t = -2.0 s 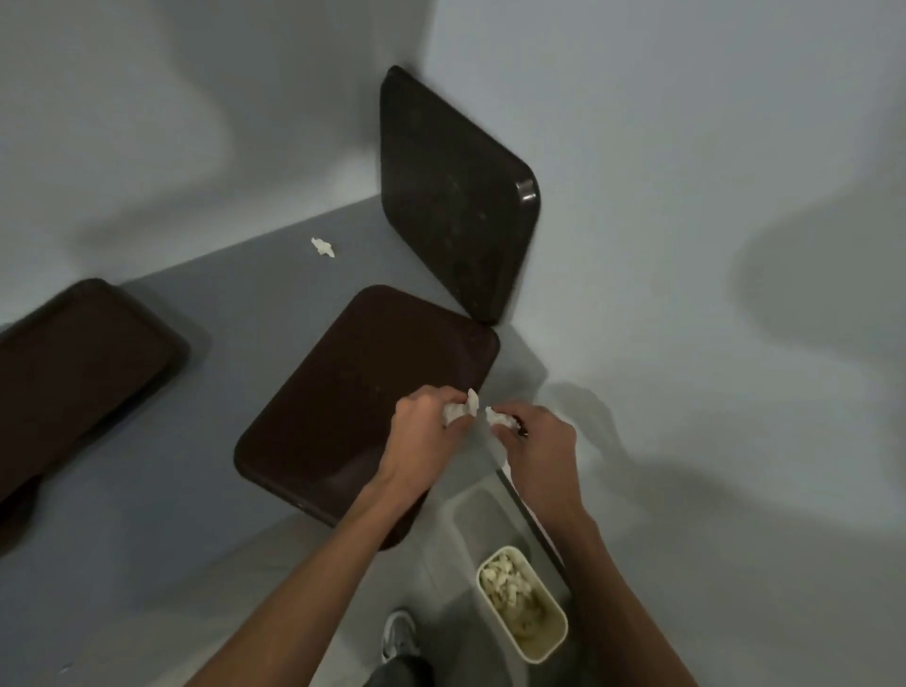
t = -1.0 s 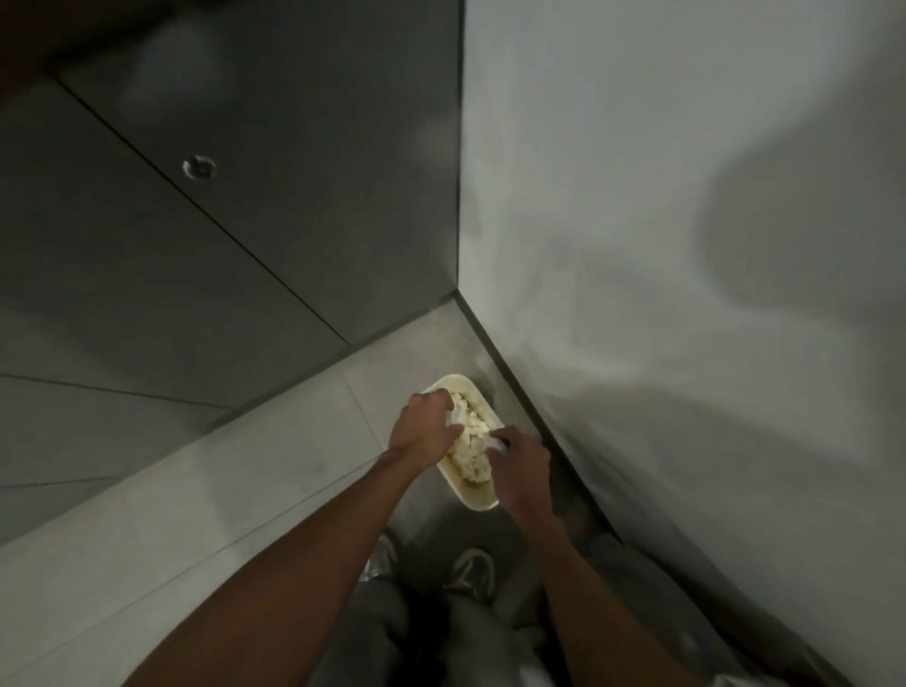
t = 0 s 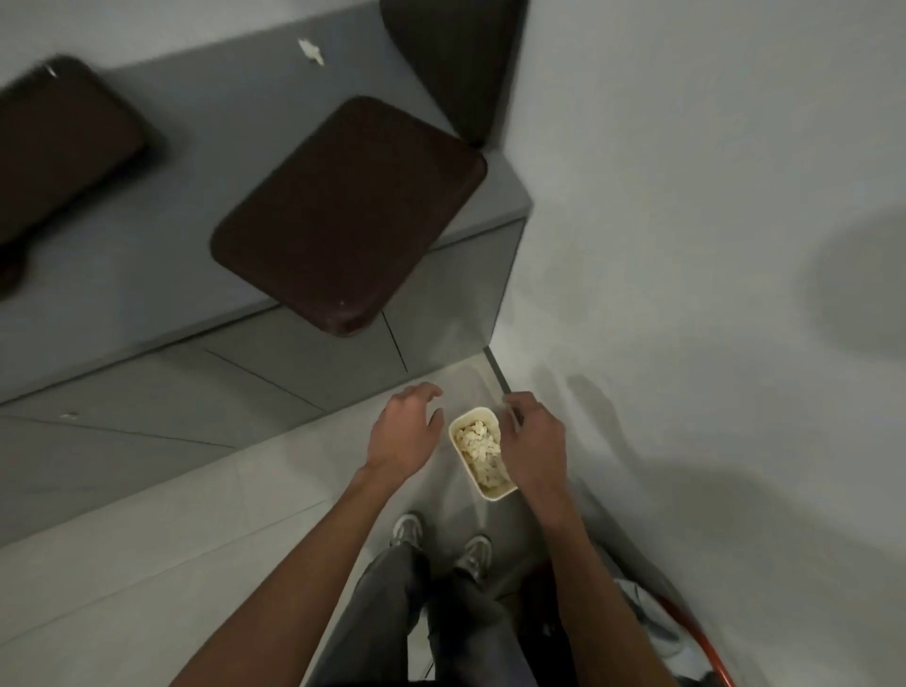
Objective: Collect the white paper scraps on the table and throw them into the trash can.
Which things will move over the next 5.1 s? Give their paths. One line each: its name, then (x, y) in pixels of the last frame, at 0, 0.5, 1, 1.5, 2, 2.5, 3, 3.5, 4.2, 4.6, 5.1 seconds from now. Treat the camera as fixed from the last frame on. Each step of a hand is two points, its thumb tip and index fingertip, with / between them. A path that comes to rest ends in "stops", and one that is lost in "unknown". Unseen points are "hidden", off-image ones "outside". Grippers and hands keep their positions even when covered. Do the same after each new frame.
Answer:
small white paper scrap: (310, 51) (310, 51) (310, 51) (310, 51) (301, 46) (307, 67) (406, 144) (506, 357) hidden hidden hidden
left hand: (440, 409)/(440, 391) (317, 270)/(323, 256) (253, 145)/(258, 138) (250, 121)/(239, 96) (252, 126)/(240, 99) (245, 122)/(243, 117) (312, 166)/(313, 157) (376, 219)/(358, 192) (380, 227)/(361, 196) (378, 230)/(358, 200) (318, 233)/(308, 205)
right hand: (506, 412)/(504, 401) (431, 280)/(425, 273) (337, 155)/(333, 150) (299, 62)/(297, 33) (299, 38)/(308, 50) (308, 56)/(302, 59) (392, 144)/(394, 120) (495, 345)/(493, 337) (495, 434)/(498, 422) (495, 431)/(495, 425) (442, 355)/(433, 354)

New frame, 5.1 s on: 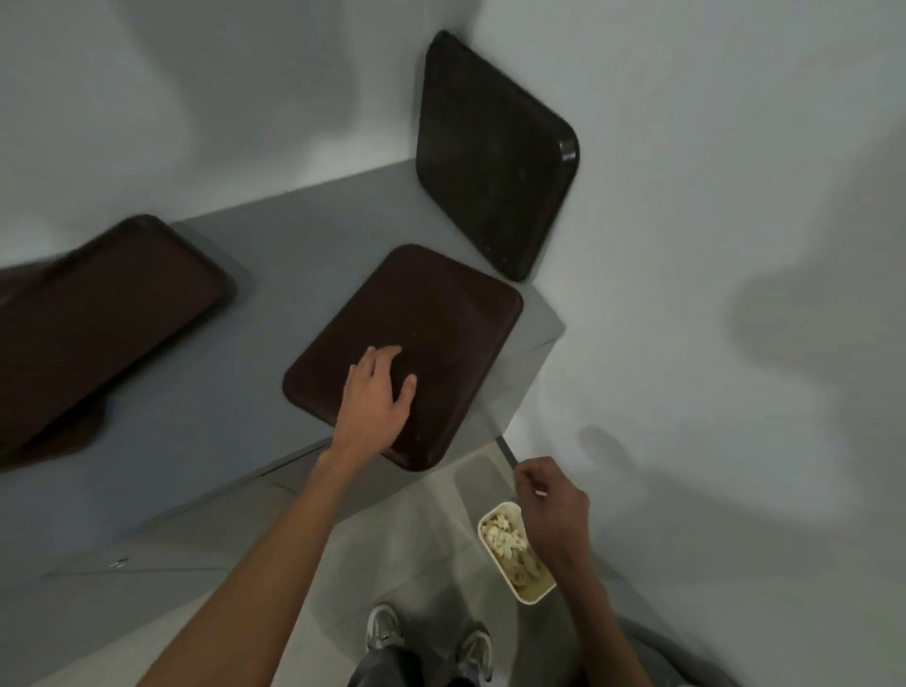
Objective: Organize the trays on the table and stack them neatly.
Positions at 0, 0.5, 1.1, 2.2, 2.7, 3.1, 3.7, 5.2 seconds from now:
dark brown plastic tray: (408, 350) (408, 350) (411, 353) (386, 343) (384, 329) (378, 330) (379, 357) (323, 337)
left hand: (410, 377)/(395, 350) (263, 420)/(261, 406) (284, 361)/(276, 345) (328, 336)/(282, 341) (342, 335)/(288, 348) (314, 348)/(279, 369) (326, 403)/(312, 387) (233, 358)/(245, 346)
right hand: (524, 480)/(518, 481) (445, 412)/(440, 412) (462, 341)/(472, 333) (439, 305)/(461, 301) (431, 298)/(459, 316) (424, 321)/(452, 304) (446, 374)/(469, 386) (436, 355)/(447, 319)

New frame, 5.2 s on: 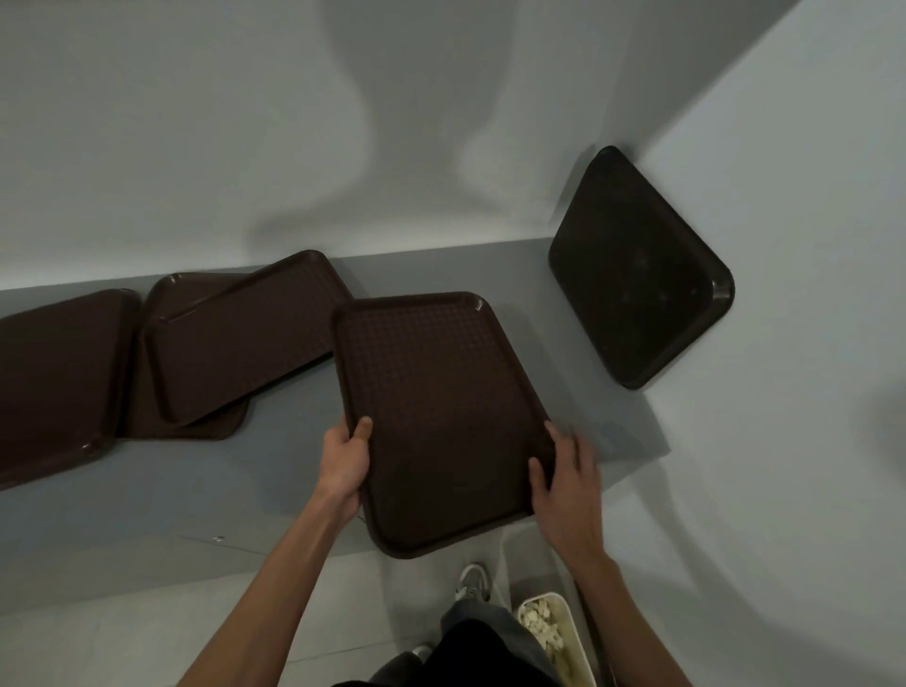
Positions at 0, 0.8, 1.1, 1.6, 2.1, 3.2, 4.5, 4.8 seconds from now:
dark brown plastic tray: (440, 416) (481, 353) (475, 350) (478, 351) (495, 339) (495, 339) hidden hidden
black-brown plastic tray: (636, 269) (636, 269) (636, 269) (636, 269) (629, 256) (583, 274) (475, 367) (468, 366)
left hand: (365, 418)/(375, 407) (407, 387)/(399, 387) (409, 387)/(401, 385) (411, 392)/(398, 388) (557, 298)/(546, 289) (563, 254)/(564, 260) (411, 376)/(401, 359) (401, 374)/(398, 373)
right hand: (536, 461)/(554, 428) (559, 370)/(559, 368) (550, 373)/(553, 368) (549, 376)/(553, 364) (663, 276)/(675, 259) (568, 309)/(577, 290) (553, 354)/(556, 346) (543, 358)/(550, 344)

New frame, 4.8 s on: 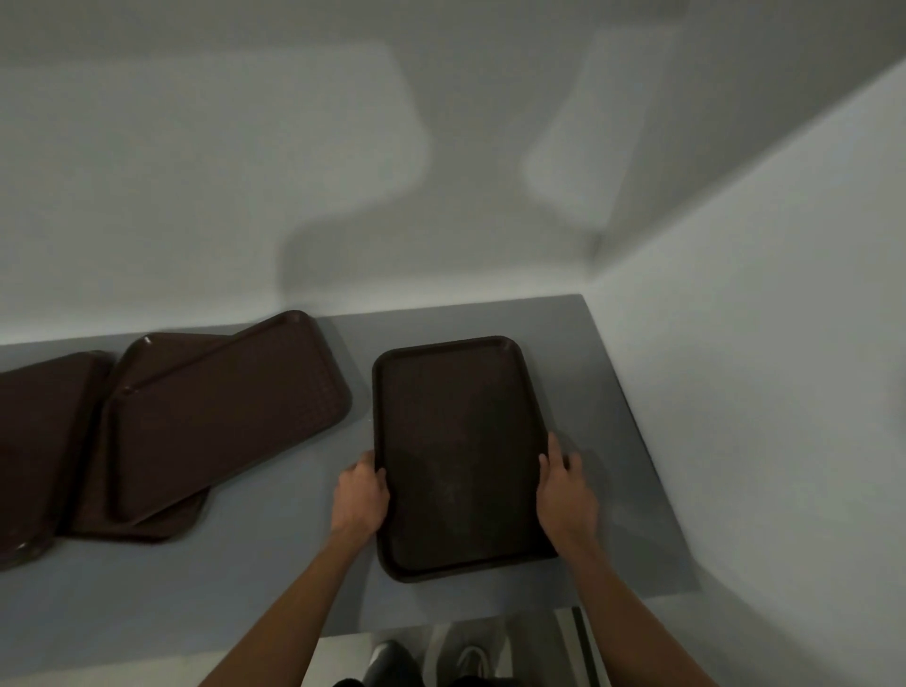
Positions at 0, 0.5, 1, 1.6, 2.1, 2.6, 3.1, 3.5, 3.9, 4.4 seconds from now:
black-brown plastic tray: (459, 455) (461, 456) (479, 462) stops
textured reddish-brown tray: (226, 414) (226, 414) (226, 414) (226, 414) (226, 414) (218, 413) (224, 427) (252, 445) (346, 482) (454, 495)
left hand: (377, 470)/(376, 465) (383, 511)/(376, 480) (397, 516)/(382, 485) (377, 512)/(378, 498) (131, 482)/(140, 468) (106, 486)/(92, 473) (81, 437)/(103, 441) (149, 409)/(170, 428) (254, 435)/(265, 425) (360, 468)/(362, 463)
right hand: (545, 460)/(555, 438) (551, 499)/(563, 465) (568, 531)/(576, 468) (558, 511)/(571, 466) (319, 490)/(322, 474) (217, 460)/(224, 475) (278, 451)/(267, 467) (324, 454)/(320, 468) (413, 492)/(424, 490) (548, 516)/(554, 506)

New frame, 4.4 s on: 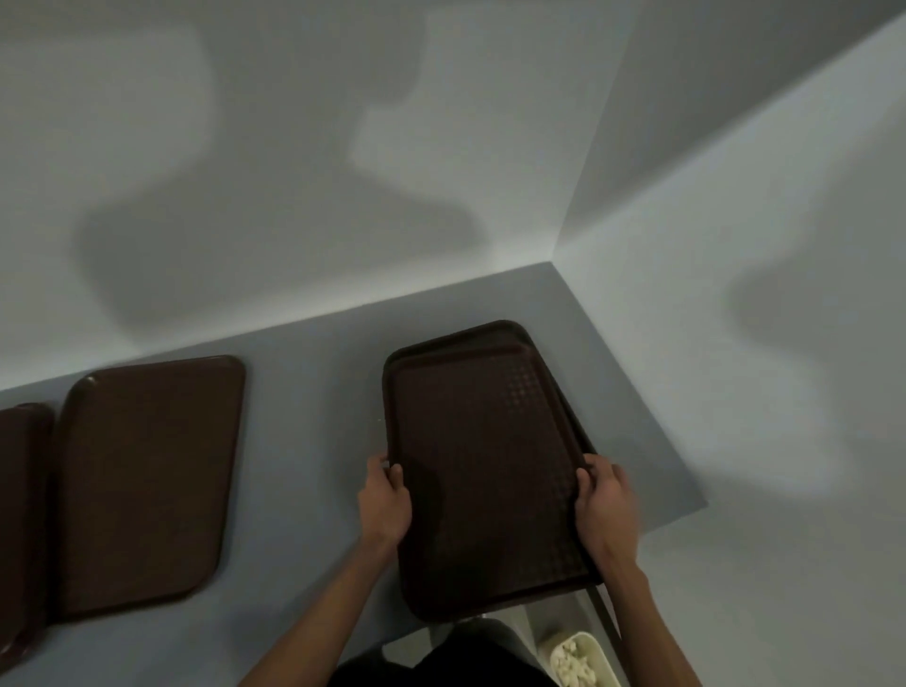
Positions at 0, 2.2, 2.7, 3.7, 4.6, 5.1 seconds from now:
textured reddish-brown tray: (488, 475) (492, 436) (506, 434) stops
glossy maroon tray: (20, 524) (20, 524) (20, 524) outside (171, 486) (38, 423)
left hand: (393, 469)/(391, 464) (429, 490)/(407, 452) (305, 510)/(313, 493) outside (23, 585)/(18, 547) outside
right hand: (585, 473)/(586, 464) (589, 472)/(598, 425) (508, 465)/(511, 435) (4, 612)/(48, 593) (118, 562)/(153, 531) outside

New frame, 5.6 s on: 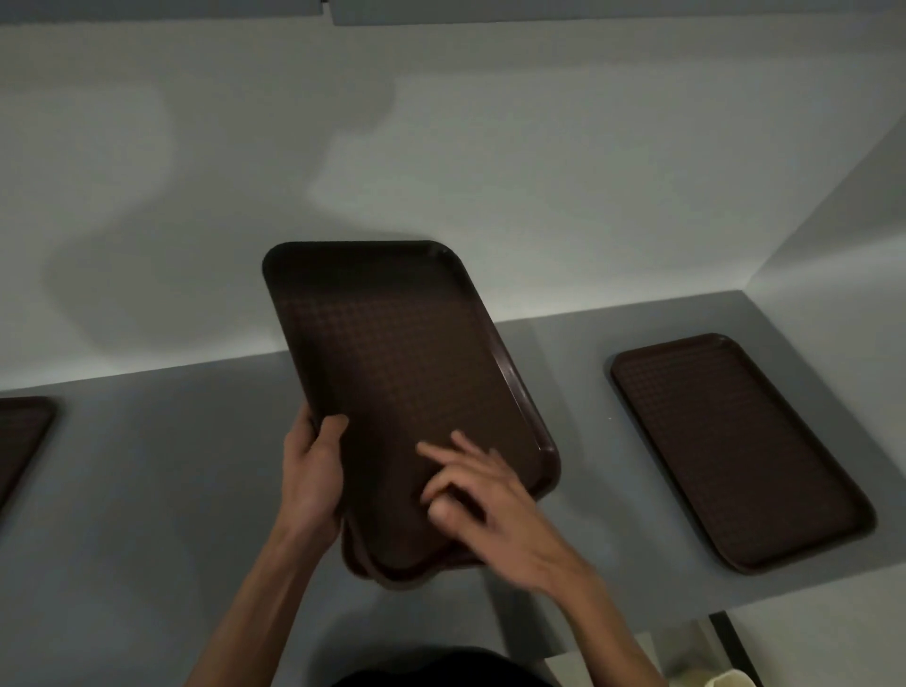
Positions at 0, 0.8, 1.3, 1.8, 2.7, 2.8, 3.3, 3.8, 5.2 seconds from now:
glossy maroon tray: (408, 397) (583, 434) (720, 459) (778, 497) (750, 444) (746, 444) (755, 445) (759, 430) (750, 430)
lighter brown plastic tray: (361, 564) (361, 564) (361, 564) (361, 564) (361, 564) (361, 564) (361, 564) (361, 564) (477, 470)
left hand: (342, 418)/(347, 390) (487, 407)/(486, 418) (641, 458)/(632, 450) (708, 492)/(687, 483) (674, 454)/(640, 430) (674, 452)/(652, 441) (693, 500)/(689, 478) (685, 485)/(682, 472) (375, 533)/(369, 527)
right hand: (428, 506)/(429, 497) (715, 431)/(712, 430) (837, 446)/(840, 446) (867, 483)/(866, 476) (830, 427)/(825, 428) (822, 426)/(821, 434) (858, 482)/(852, 477) (845, 473)/(853, 469) (554, 496)/(558, 495)

